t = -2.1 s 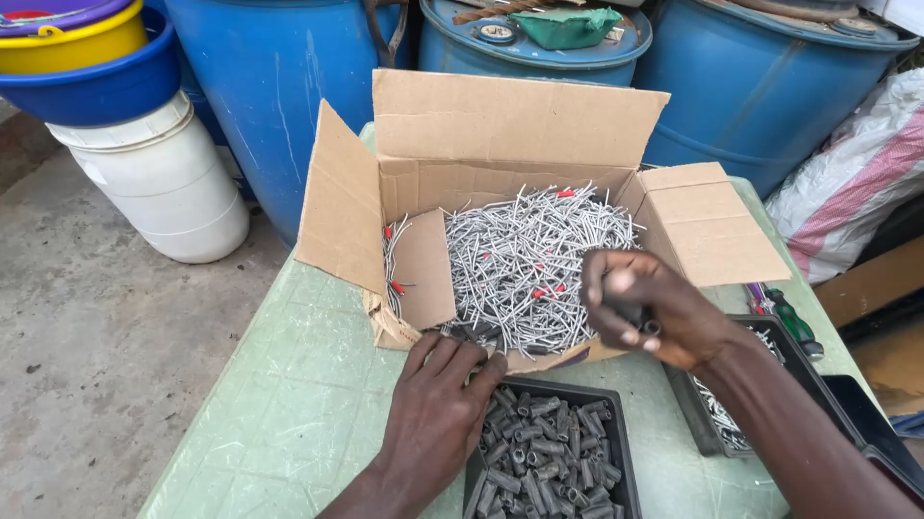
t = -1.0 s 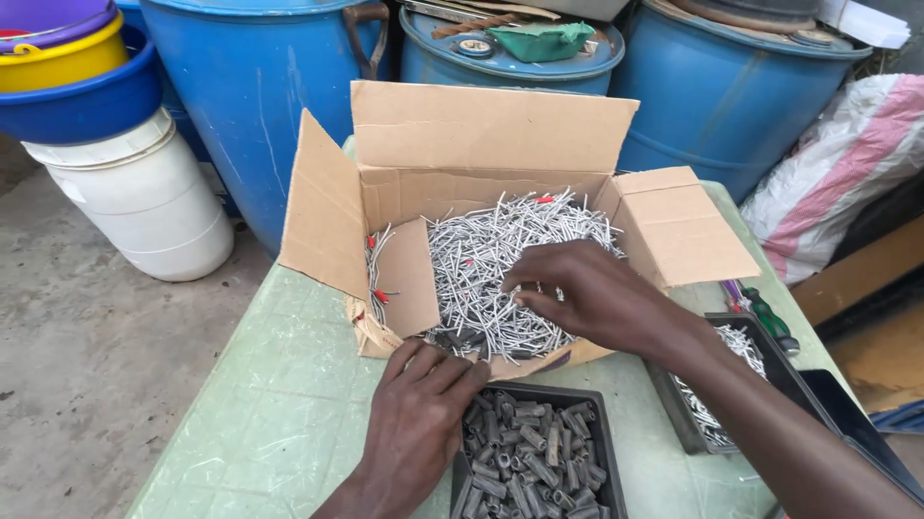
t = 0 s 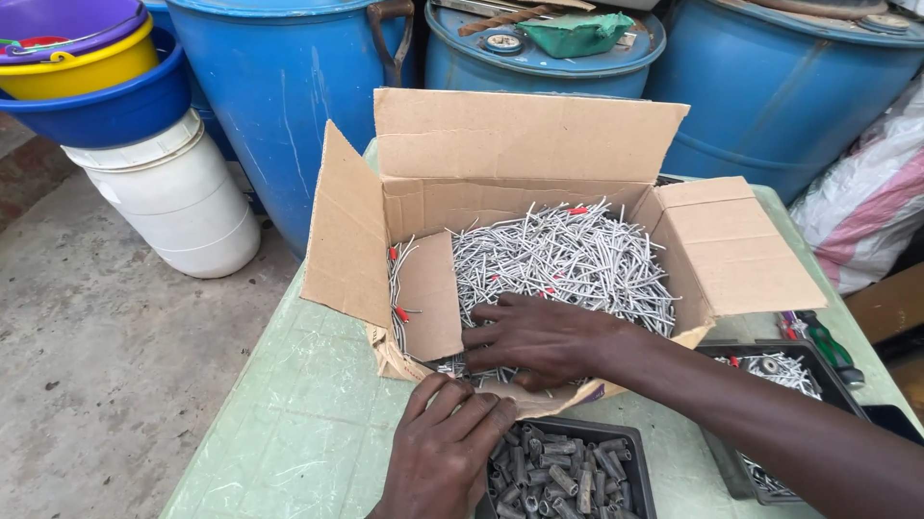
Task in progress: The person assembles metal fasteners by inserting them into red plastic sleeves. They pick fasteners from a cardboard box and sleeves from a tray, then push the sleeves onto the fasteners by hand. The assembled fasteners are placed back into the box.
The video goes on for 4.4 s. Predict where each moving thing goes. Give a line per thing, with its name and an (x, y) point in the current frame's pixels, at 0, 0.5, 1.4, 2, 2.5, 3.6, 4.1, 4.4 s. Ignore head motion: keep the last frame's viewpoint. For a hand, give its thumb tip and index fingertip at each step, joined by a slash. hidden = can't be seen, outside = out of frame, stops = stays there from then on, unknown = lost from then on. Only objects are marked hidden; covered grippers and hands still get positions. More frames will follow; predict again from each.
handful of dark gray sleeves: hidden hidden hidden hidden hidden (656, 221) (689, 188) (672, 209)
left hand: (477, 428)/(512, 405) (476, 434)/(513, 409) (481, 429)/(513, 405) (490, 424)/(517, 396) (585, 235)/(579, 201) (590, 203)/(598, 181) (558, 220)/(569, 203) (560, 230)/(563, 212)
right hand: (520, 382)/(474, 372) (528, 338)/(517, 342) (647, 239)/(611, 217) (593, 224)/(580, 215) (600, 218)/(582, 204) (631, 239)/(626, 229) (667, 190)/(656, 182) (662, 229)/(655, 225)

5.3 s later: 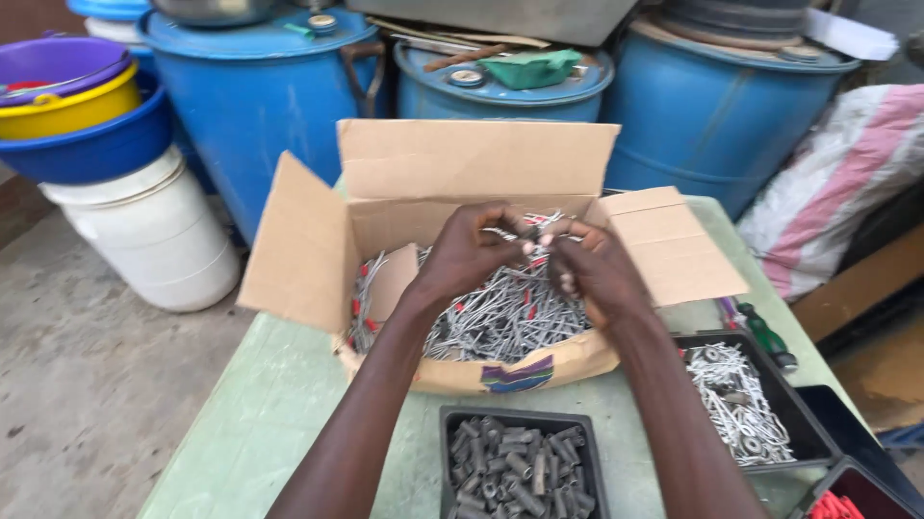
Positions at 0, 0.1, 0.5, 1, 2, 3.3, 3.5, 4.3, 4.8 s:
left hand: (530, 251)/(532, 230) (526, 253)/(529, 233) (537, 259)/(534, 243) (537, 258)/(531, 234) (512, 232)/(515, 205) (471, 254)/(481, 254) (471, 255)/(479, 257) (494, 285)/(513, 283) (500, 285)/(512, 286)
right hand: (545, 246)/(538, 239) (551, 230)/(541, 235) (531, 239)/(533, 242) (537, 237)/(532, 249) (559, 237)/(550, 249) (524, 301)/(505, 294) (518, 324)/(507, 314) (527, 285)/(523, 270) (516, 292)/(505, 285)

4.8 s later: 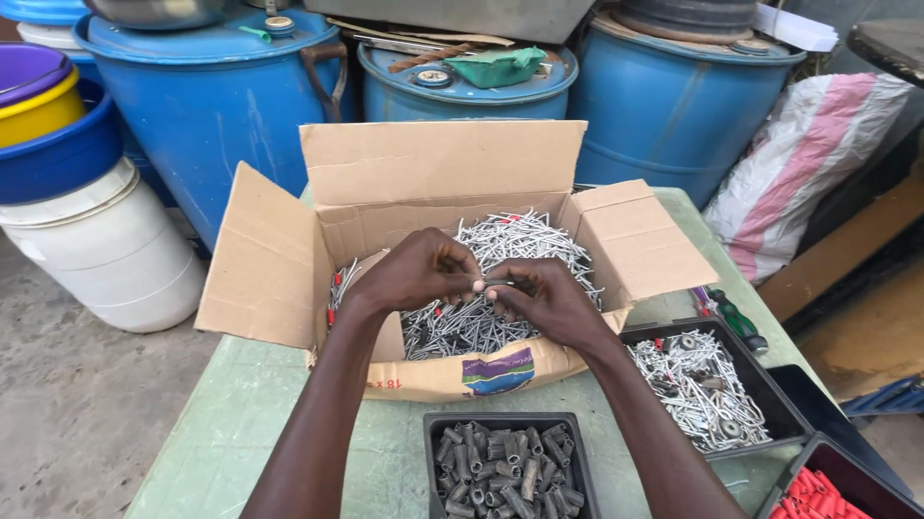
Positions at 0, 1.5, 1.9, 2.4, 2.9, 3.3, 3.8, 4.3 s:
left hand: (474, 288)/(487, 288) (481, 288)/(492, 280) (485, 283)/(494, 269) (470, 222)/(478, 247) (436, 246)/(449, 250) (424, 236)/(434, 249) (416, 245)/(423, 261) (414, 314)/(395, 272)
right hand: (491, 294)/(479, 287) (490, 293)/(488, 298) (495, 284)/(488, 291) (513, 277)/(501, 268) (490, 279)/(466, 272) (428, 330)/(416, 327) (455, 259)/(442, 271) (418, 312)/(410, 318)

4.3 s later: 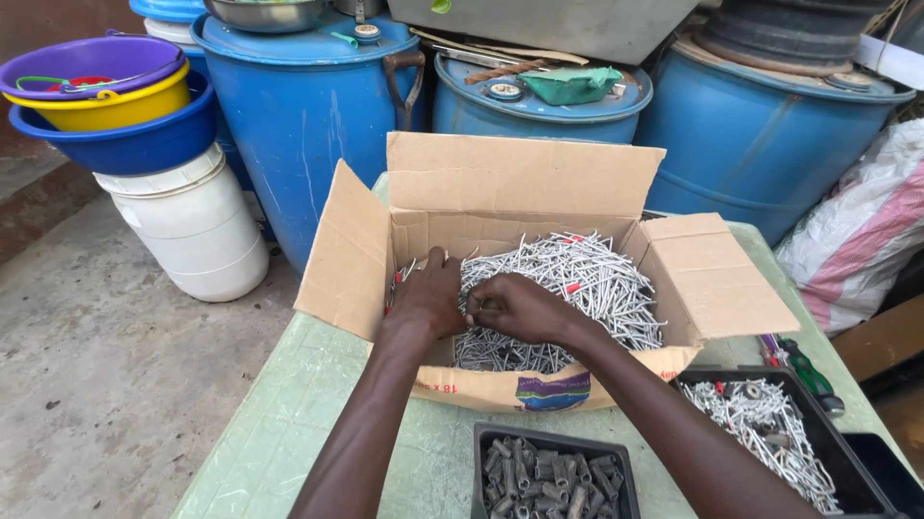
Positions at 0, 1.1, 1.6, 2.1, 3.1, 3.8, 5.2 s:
open cardboard box of metal fasteners: (528, 303) (528, 303) (528, 303) (528, 303) (535, 314) (513, 313) (496, 304)
black tray of dark gray sleeves: (553, 479) (553, 479) (553, 479) (553, 479) (553, 479) (553, 479) outside
handful of dark gray sleeves: hidden hidden (544, 382) (563, 467) hidden hidden hidden
left hand: (468, 322)/(454, 278) (445, 311)/(446, 289) (460, 304)/(457, 291) (475, 309)/(467, 294) (642, 382)/(650, 361) (617, 416)/(658, 362) (693, 342)/(684, 324)
right hand: (474, 321)/(466, 325) (502, 281)/(492, 276) (534, 398)/(500, 394) (596, 471)/(553, 444) (845, 339)/(863, 299) outside/(674, 466) outside

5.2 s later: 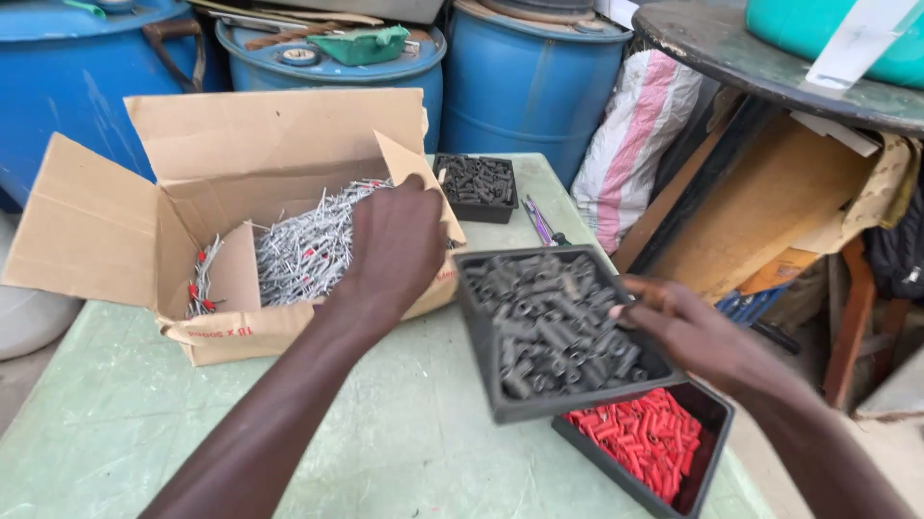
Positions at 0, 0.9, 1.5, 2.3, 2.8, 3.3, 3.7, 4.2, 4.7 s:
black tray of dark gray sleeves: (560, 326) (602, 159) (545, 169) (528, 176) stops
black tray of red sleeves: (645, 440) (645, 440) (645, 440) (645, 440) (645, 440) (645, 440) (645, 440) (645, 440) (627, 426)
left hand: (436, 232)/(429, 220) (486, 195)/(482, 200) (464, 194)/(461, 199) (462, 189)/(462, 191) (474, 185)/(475, 184) (529, 367)/(514, 343) (511, 358)/(523, 353) (564, 397)/(561, 375) (559, 410)/(549, 428)
right hand: (623, 320)/(591, 321) (623, 163)/(633, 162) (571, 167)/(575, 167) (566, 170)/(572, 165) (543, 251)/(552, 234) (561, 253)/(554, 238) (560, 263)/(550, 234) (706, 330)/(697, 314) (662, 361)/(661, 323)

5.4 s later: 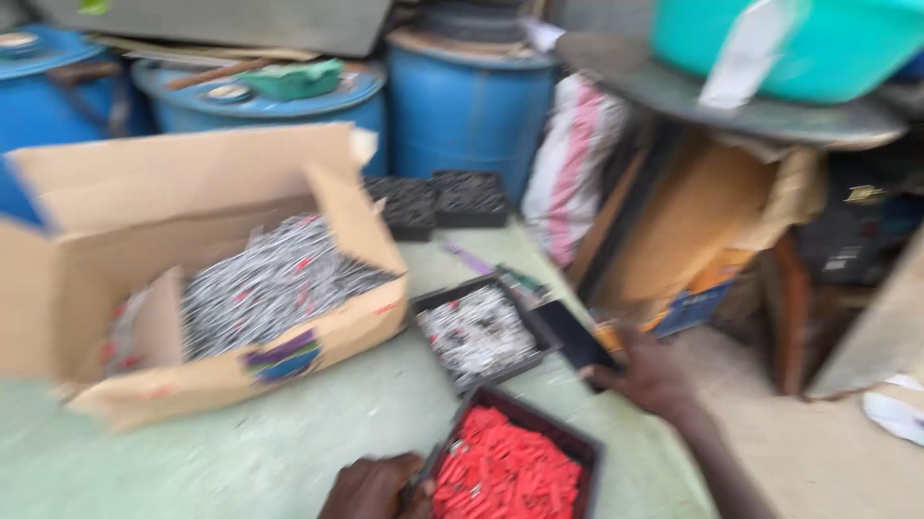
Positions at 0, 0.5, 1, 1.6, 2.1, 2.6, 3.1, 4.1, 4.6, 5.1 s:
black tray of red sleeves: (513, 469) (426, 490) (380, 496) (395, 493) (400, 499) (401, 504) outside outside outside outside
small metal fastener with washer: hidden hidden (227, 510) (227, 510) (227, 510) (352, 416) (456, 339) hidden hidden hidden
left hand: (437, 481)/(417, 492) outside outside outside outside outside/(202, 502) (218, 490)/(227, 464) (243, 446)/(254, 425) (239, 444)/(249, 422) (233, 447)/(244, 422)
right hand: (583, 373)/(607, 335) (540, 388)/(536, 323) (430, 448)/(410, 385) (341, 508)/(302, 463) (313, 511)/outside (245, 506)/(224, 501) (435, 336)/(423, 328) outside/(293, 509) outside/(311, 518) (281, 480)/(300, 476)

